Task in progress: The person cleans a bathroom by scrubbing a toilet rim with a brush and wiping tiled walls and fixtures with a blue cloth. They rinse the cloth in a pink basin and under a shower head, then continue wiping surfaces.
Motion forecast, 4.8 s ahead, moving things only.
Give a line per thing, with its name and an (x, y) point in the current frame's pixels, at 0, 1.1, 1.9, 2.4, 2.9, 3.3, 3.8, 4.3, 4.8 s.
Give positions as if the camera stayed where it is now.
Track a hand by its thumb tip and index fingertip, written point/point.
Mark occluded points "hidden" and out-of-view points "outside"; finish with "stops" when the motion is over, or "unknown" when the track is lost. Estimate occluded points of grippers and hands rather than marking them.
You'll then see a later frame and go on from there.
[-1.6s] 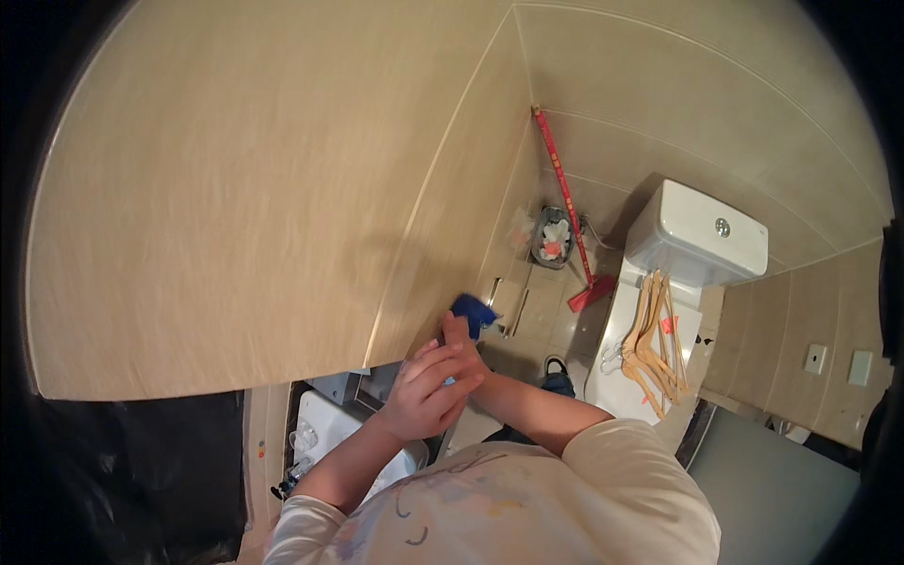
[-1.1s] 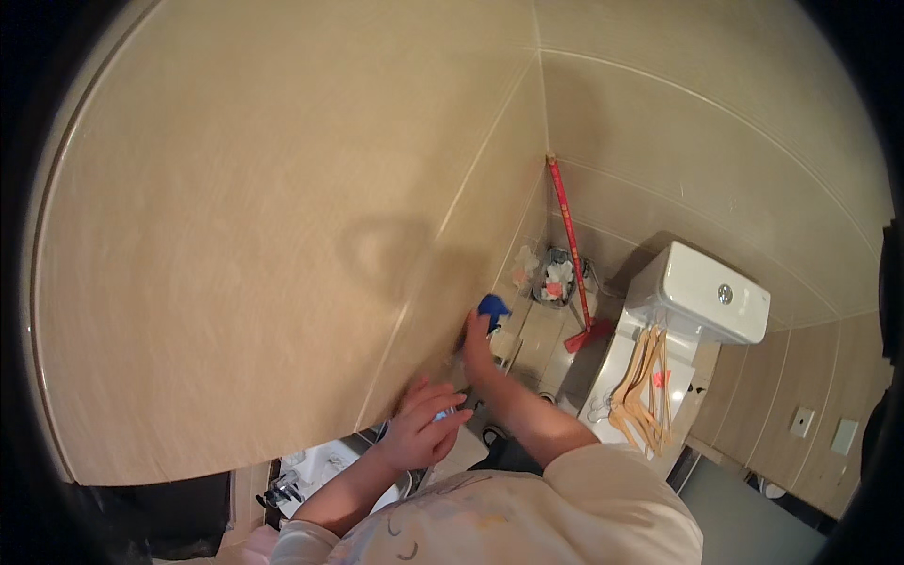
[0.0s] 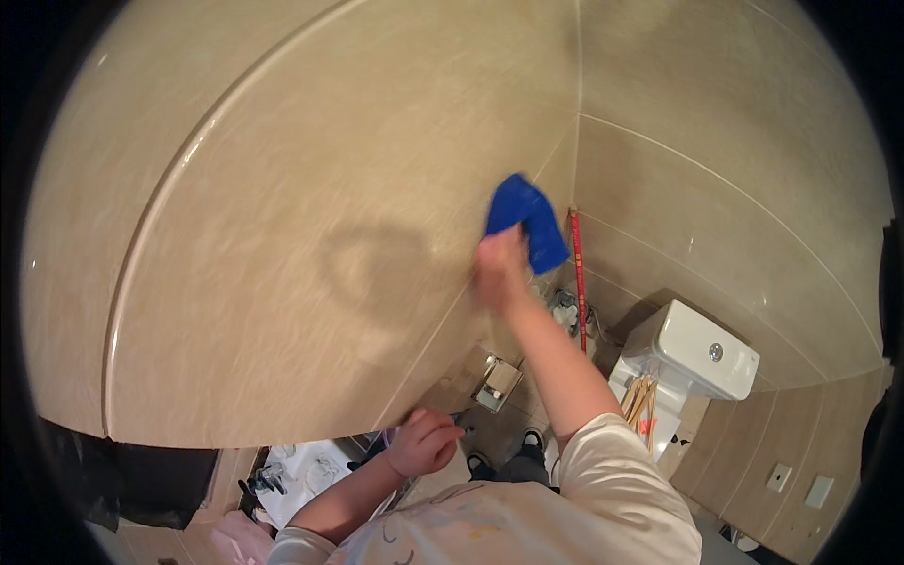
blue cloth: (525, 219) (515, 353) (323, 488) (326, 501) (320, 492) (321, 494) (326, 493) (331, 496) (322, 486)
left hand: (451, 437)/(461, 431) (448, 463)/(455, 454) (299, 483)/(312, 476) (308, 500)/(319, 490) (306, 491)/(311, 483) (313, 489)/(317, 482) (310, 486)/(317, 480) (318, 480)/(327, 479) (314, 484)/(316, 479)
right hand: (484, 242)/(486, 224) (596, 323)/(523, 320) (326, 449)/(304, 467) (309, 480)/(319, 489) (274, 461)/(279, 475) (311, 460)/(307, 467) (316, 482)/(325, 477) stops

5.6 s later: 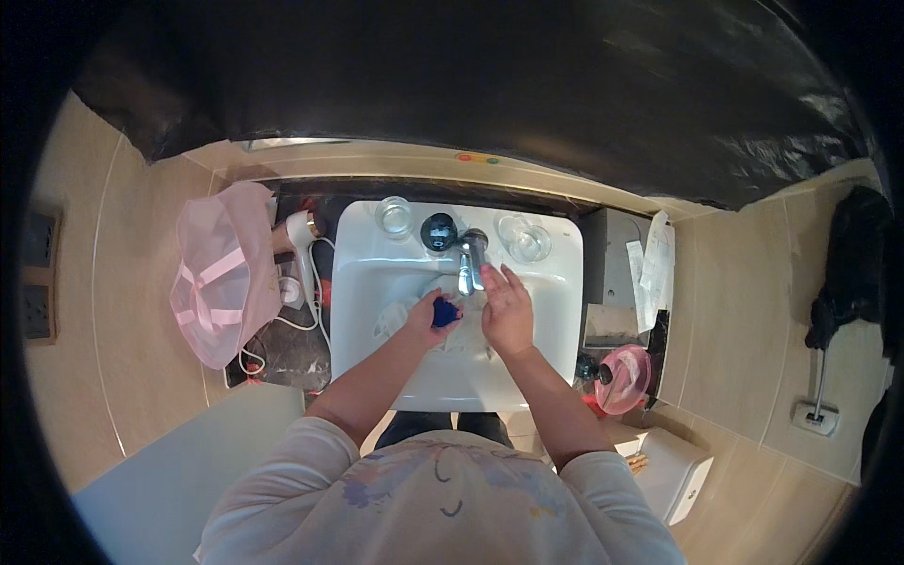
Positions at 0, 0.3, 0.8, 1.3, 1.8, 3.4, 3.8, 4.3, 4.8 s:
blue cloth: (445, 312) (460, 326) (490, 320) (506, 332) (523, 345) (824, 353) (815, 379) (813, 387) (797, 386)
left hand: (439, 288)/(448, 297) (453, 303)/(470, 310) (479, 295)/(500, 317) (488, 309)/(502, 327) (519, 331)/(520, 326) (806, 368)/(816, 368) (799, 384)/(811, 392) (797, 395)/(808, 399) (785, 407)/(798, 402)
right hand: (495, 301)/(485, 268) (455, 334)/(470, 298) (488, 316)/(486, 315) (482, 318)/(474, 327) (524, 341)/(515, 338) (736, 428)/(740, 422) (735, 434)/(737, 428) (732, 419)/(733, 411) (721, 418)/(721, 411)

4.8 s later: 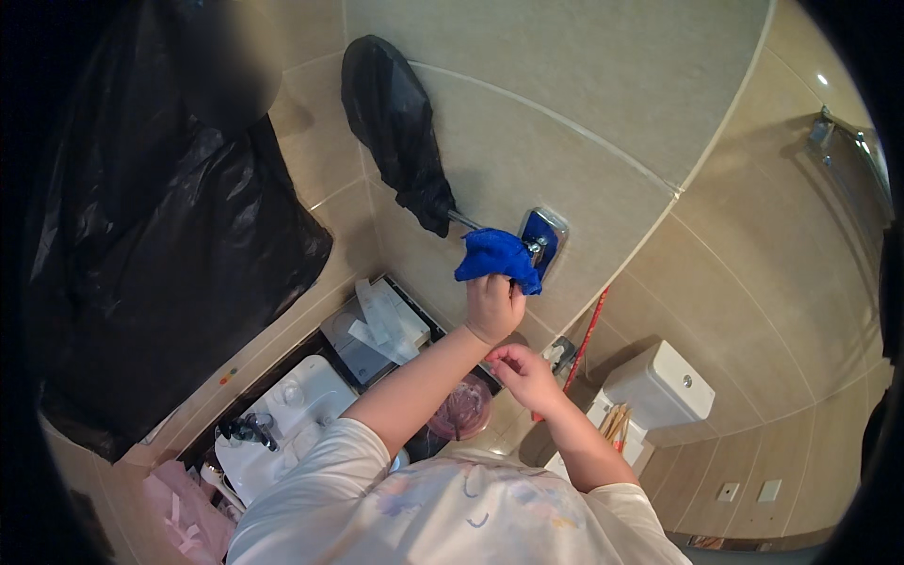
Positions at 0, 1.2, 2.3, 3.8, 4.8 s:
blue cloth: (499, 260) (514, 237) (555, 248) (522, 285) (473, 278)
left hand: (525, 283)/(521, 264) (529, 261)/(529, 243) (549, 268)/(554, 250) (529, 276)/(506, 264) (486, 296)/(487, 277)
right hand: (496, 364)/(491, 359) (524, 381)/(518, 377) (527, 386)/(520, 381) (517, 391)/(511, 386) (517, 389)/(511, 383)

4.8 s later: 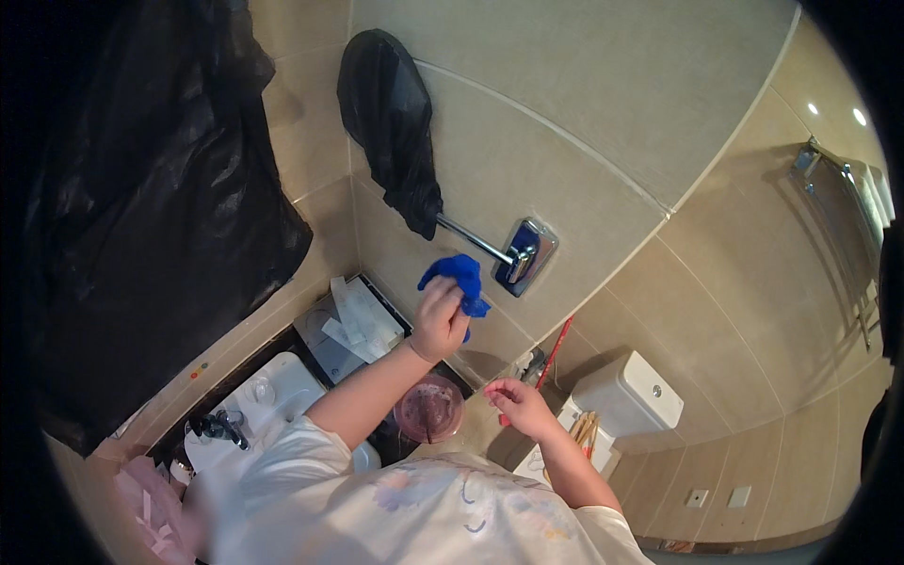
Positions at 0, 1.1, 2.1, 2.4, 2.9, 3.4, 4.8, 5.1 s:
blue cloth: (458, 282) (519, 225) (493, 294) (486, 282) (487, 283) (499, 285) (445, 281) (378, 220)
left hand: (469, 301)/(472, 283) (519, 228)/(523, 210) (513, 285)/(494, 288) (511, 285)/(498, 282) (509, 293)/(495, 281) (516, 286)/(498, 275) (484, 314)/(471, 298) (405, 208)/(415, 204)
right hand: (492, 394)/(487, 388) (485, 400)/(480, 396) (487, 403)/(481, 397) (487, 405)/(482, 400) (487, 413)/(480, 409) (475, 410)/(469, 406) (510, 423)/(508, 413) (503, 414)/(501, 404)

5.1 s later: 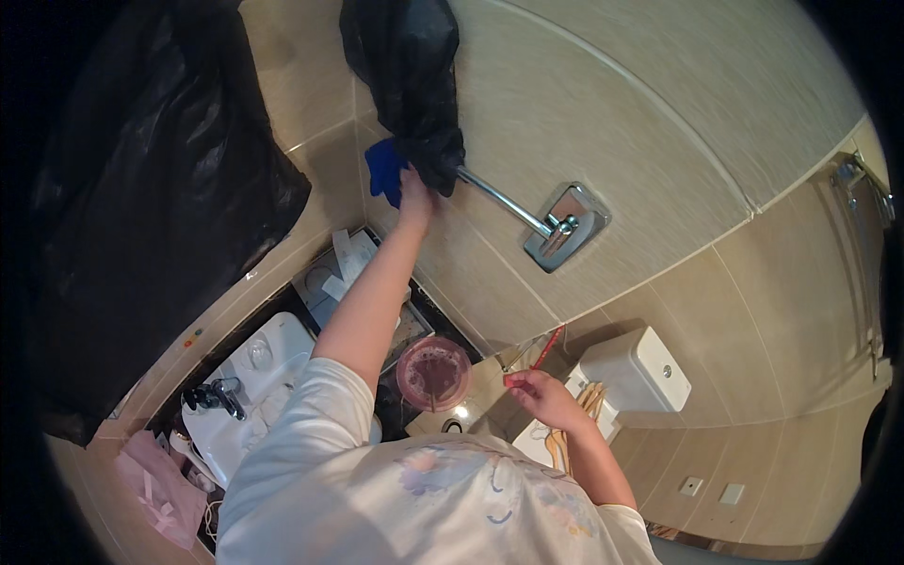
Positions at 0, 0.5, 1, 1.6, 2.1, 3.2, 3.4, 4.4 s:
blue cloth: (386, 169) (510, 331) (475, 315) (545, 367) (558, 380) (532, 335) (500, 350) (481, 337)
left hand: (417, 157)/(429, 152) (527, 381)/(518, 352) (514, 330)/(481, 318) (552, 398)/(552, 386) (536, 361)/(560, 361) (453, 394)/(457, 390) (450, 401)/(454, 397) (454, 369)/(458, 366)
right hand: (515, 392)/(513, 380) (519, 406)/(515, 390) (528, 407)/(523, 390) (537, 418)/(534, 408) (580, 367)/(559, 364) (524, 346)/(527, 346) (503, 359)/(505, 358) (494, 365)/(484, 344)

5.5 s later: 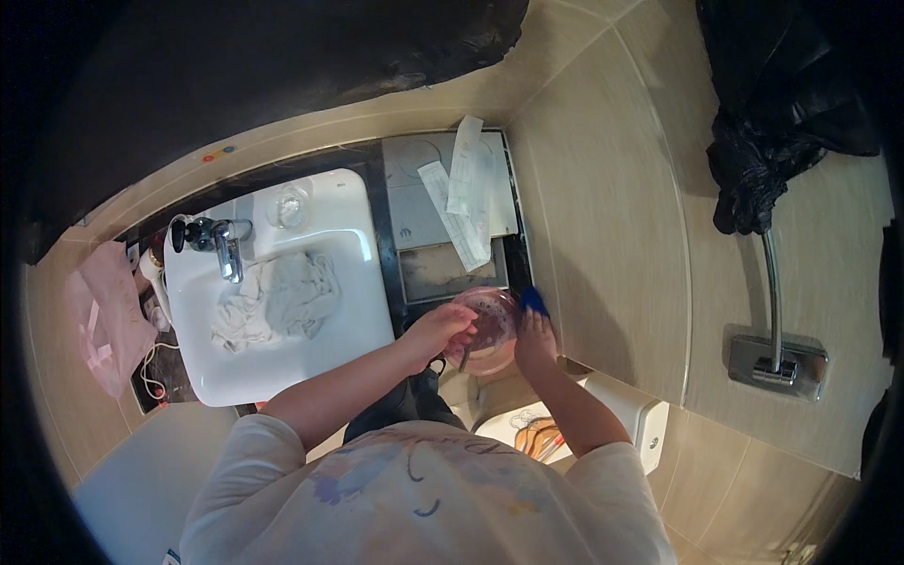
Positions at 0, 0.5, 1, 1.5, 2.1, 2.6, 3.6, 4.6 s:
blue cloth: (533, 301) (526, 291) (526, 377) (528, 404) (507, 421) (298, 515) outside hidden
pink plastic basin: (483, 331) (483, 331) (478, 329) (468, 314) (441, 395) (273, 487) (300, 546) (326, 563)
left hand: (466, 320)/(474, 318) (457, 333)/(465, 331) (454, 358)/(459, 361) (456, 346)/(452, 328) (417, 432)/(418, 406) (285, 525)/(273, 506) (329, 564)/(319, 560) outside
right hand: (519, 335)/(527, 313) (517, 322)/(522, 303) (532, 379)/(529, 375) (544, 392)/(537, 395) (517, 418)/(527, 424) (262, 505)/(245, 492) outside outside

